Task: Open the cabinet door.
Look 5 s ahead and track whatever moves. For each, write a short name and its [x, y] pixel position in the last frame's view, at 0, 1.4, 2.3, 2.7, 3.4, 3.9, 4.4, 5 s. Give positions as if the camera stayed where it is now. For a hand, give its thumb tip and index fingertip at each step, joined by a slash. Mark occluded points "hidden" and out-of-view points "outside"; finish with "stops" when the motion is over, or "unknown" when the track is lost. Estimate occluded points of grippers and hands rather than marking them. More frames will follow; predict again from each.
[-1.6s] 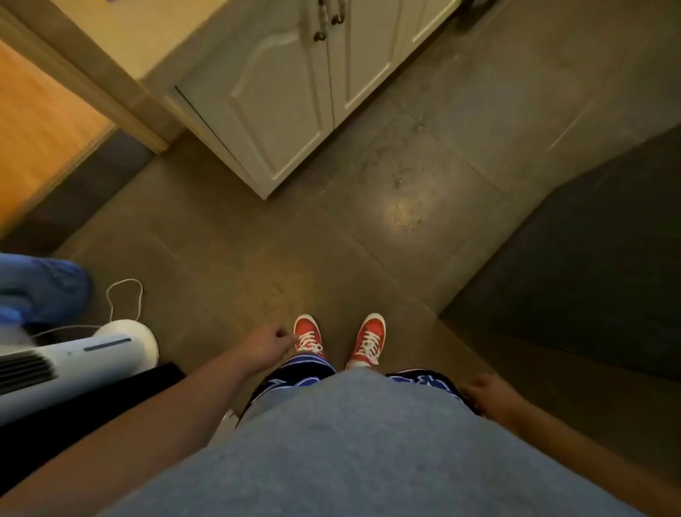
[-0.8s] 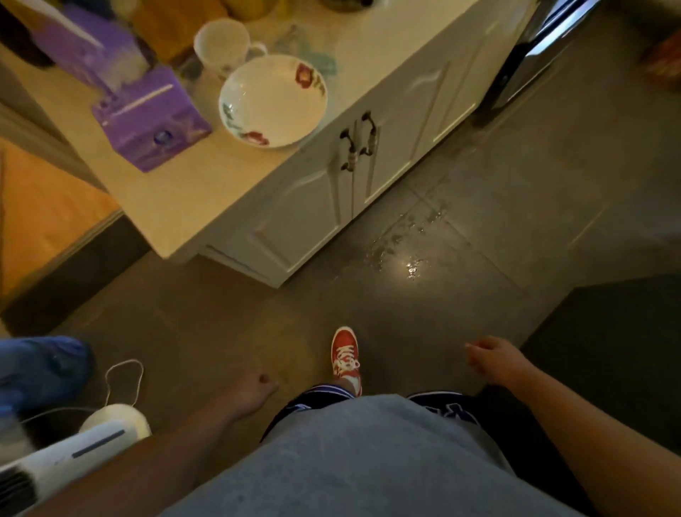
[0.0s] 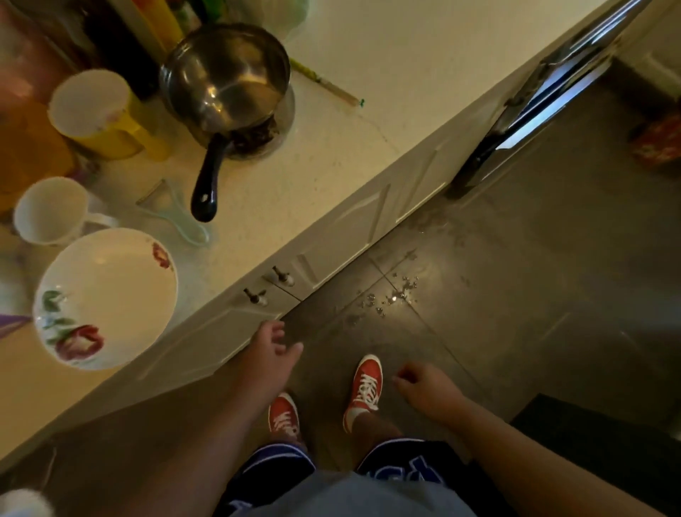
white cabinet door (right-hinged): [335, 243] [353, 236] [392, 241] [398, 225] [434, 202] [442, 229] stops
left hand: [301, 342]/[286, 322] [310, 321]/[290, 292] [413, 325]/[438, 303] [444, 313]/[485, 291] [504, 280]/[554, 247] [488, 287]/[500, 260] [305, 318]/[298, 307] [280, 316]/[259, 298]
right hand: [390, 378]/[395, 384] [309, 325]/[313, 301] [409, 350]/[438, 328] [467, 338]/[473, 332] [549, 282]/[541, 280] [500, 290]/[506, 294] [344, 295]/[343, 288] [280, 303]/[267, 279]

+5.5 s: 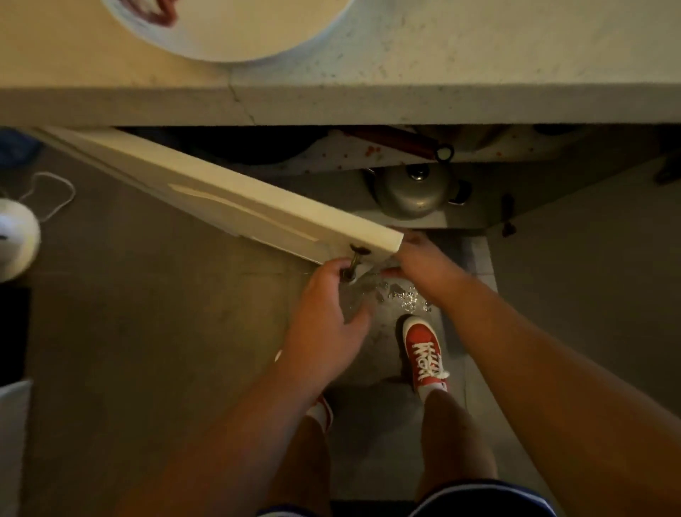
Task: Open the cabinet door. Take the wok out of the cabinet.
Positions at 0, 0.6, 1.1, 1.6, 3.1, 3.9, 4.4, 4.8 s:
white cabinet door (left-hinged): [245, 203] [193, 238] [140, 283] [126, 288] [120, 290] stops
black wok with wooden handle: [255, 144] [255, 144] [255, 144] [255, 144] [255, 144] [275, 138] [275, 136] [279, 146]
left hand: [375, 301]/[353, 254] [356, 344]/[319, 310] [212, 452]/[205, 426] outside/[56, 479] [302, 318]/[302, 319] [361, 152]/[364, 167] [352, 149]/[357, 155] [351, 168]/[356, 176]
right hand: [373, 239]/[360, 237] [335, 309]/[322, 305] [238, 398]/[236, 383] [136, 418]/[155, 391] [311, 270]/[310, 246] [391, 196]/[397, 177] [354, 204]/[358, 202] [360, 231]/[367, 228]

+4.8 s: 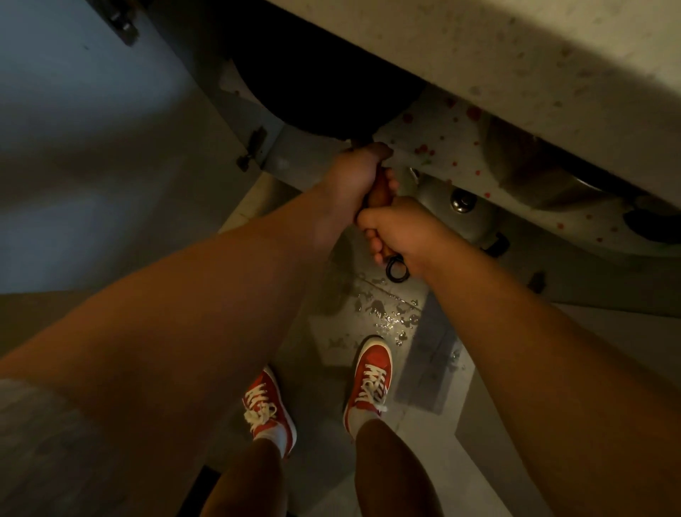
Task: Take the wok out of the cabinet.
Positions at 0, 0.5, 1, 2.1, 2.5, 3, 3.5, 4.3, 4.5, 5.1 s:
black wok with wooden handle: [319, 85] [301, 158] [290, 404] hidden hidden hidden hidden hidden hidden hidden
left hand: [388, 154]/[388, 165] [368, 300]/[368, 322] outside unknown
right hand: [360, 229]/[367, 229] [334, 410]/[335, 415] outside unknown

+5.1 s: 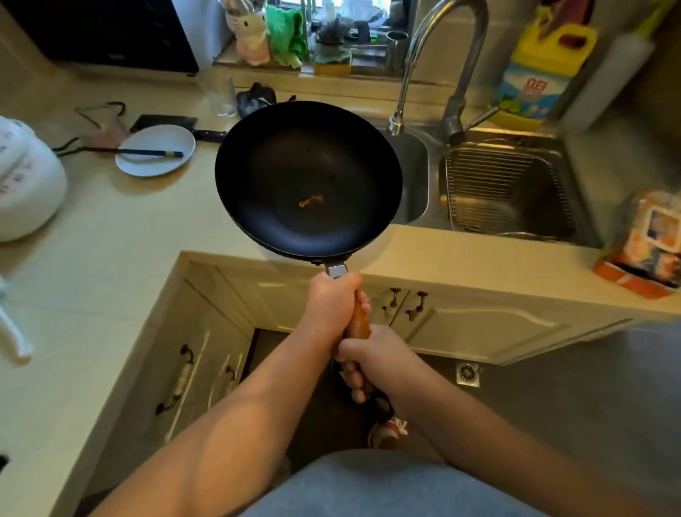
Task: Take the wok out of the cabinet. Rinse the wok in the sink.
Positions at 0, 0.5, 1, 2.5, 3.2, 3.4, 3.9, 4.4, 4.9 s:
black wok with wooden handle: [309, 181] [323, 125] [355, 128] [360, 164] [361, 167] [362, 167] [363, 164] [365, 154] [365, 153]
left hand: [359, 283]/[358, 285] [370, 203]/[372, 202] [378, 193]/[379, 187] [361, 201]/[360, 206] [358, 202]/[358, 206] [359, 201]/[359, 206] [369, 200]/[368, 204] [391, 202]/[385, 198] [403, 209]/[401, 207]
right hand: [333, 357]/[336, 355] [369, 245]/[372, 240] [365, 207]/[369, 198] [424, 151]/[420, 162] [483, 116]/[480, 118] [484, 117]/[483, 117] [368, 188]/[366, 210] [362, 198]/[367, 192] [384, 221]/[384, 220]

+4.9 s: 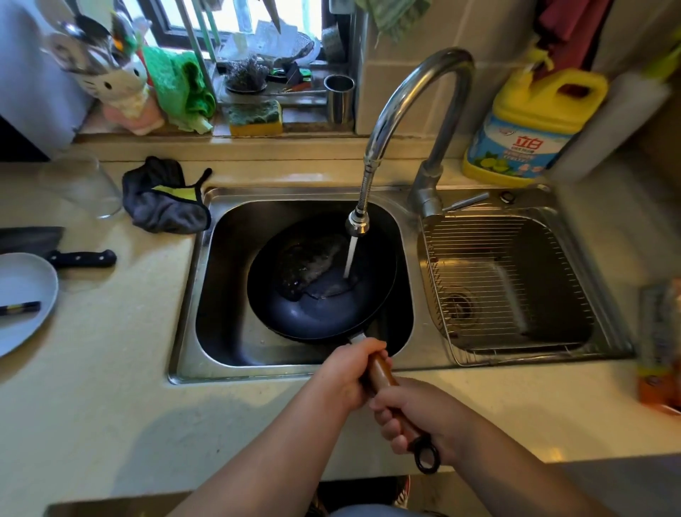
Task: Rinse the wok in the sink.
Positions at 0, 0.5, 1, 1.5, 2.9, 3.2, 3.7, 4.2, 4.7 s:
black wok with wooden handle: [321, 277] [321, 260] [295, 236] [325, 256] [312, 262] [298, 278] [289, 282] [297, 270] [315, 285]
left hand: [387, 349]/[384, 354] [405, 350]/[398, 347] [389, 329]/[381, 327] [390, 328]/[388, 333] [400, 347]/[402, 350] [380, 353]/[386, 365] [361, 341]/[353, 354] [354, 320]/[354, 326] [372, 299]/[362, 309]
right hand: [368, 408]/[367, 396] [399, 423]/[397, 409] [392, 405]/[404, 397] [399, 395]/[417, 396] [409, 427]/[410, 409] [397, 451]/[391, 434] [389, 446]/[378, 428] [369, 385]/[364, 356] [383, 337]/[369, 336]

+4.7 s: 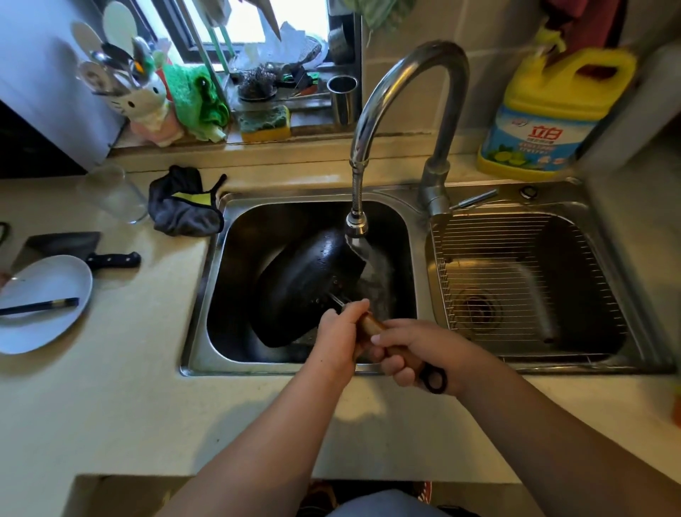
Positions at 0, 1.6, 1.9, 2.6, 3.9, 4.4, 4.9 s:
black wok with wooden handle: [309, 286] [367, 244] [349, 232] [312, 278] [312, 274] [312, 267] [308, 291]
left hand: [367, 300]/[361, 310] [393, 282]/[390, 286] [387, 259]/[383, 271] [344, 300]/[334, 313] [342, 270]/[341, 277] [343, 270]/[345, 282] [366, 306]/[363, 318]
right hand: [369, 340]/[358, 337] [388, 278]/[357, 281] [372, 254]/[350, 266] [315, 319]/[307, 338] [465, 201]/[459, 206] [453, 201]/[449, 209] [363, 351]/[366, 346]

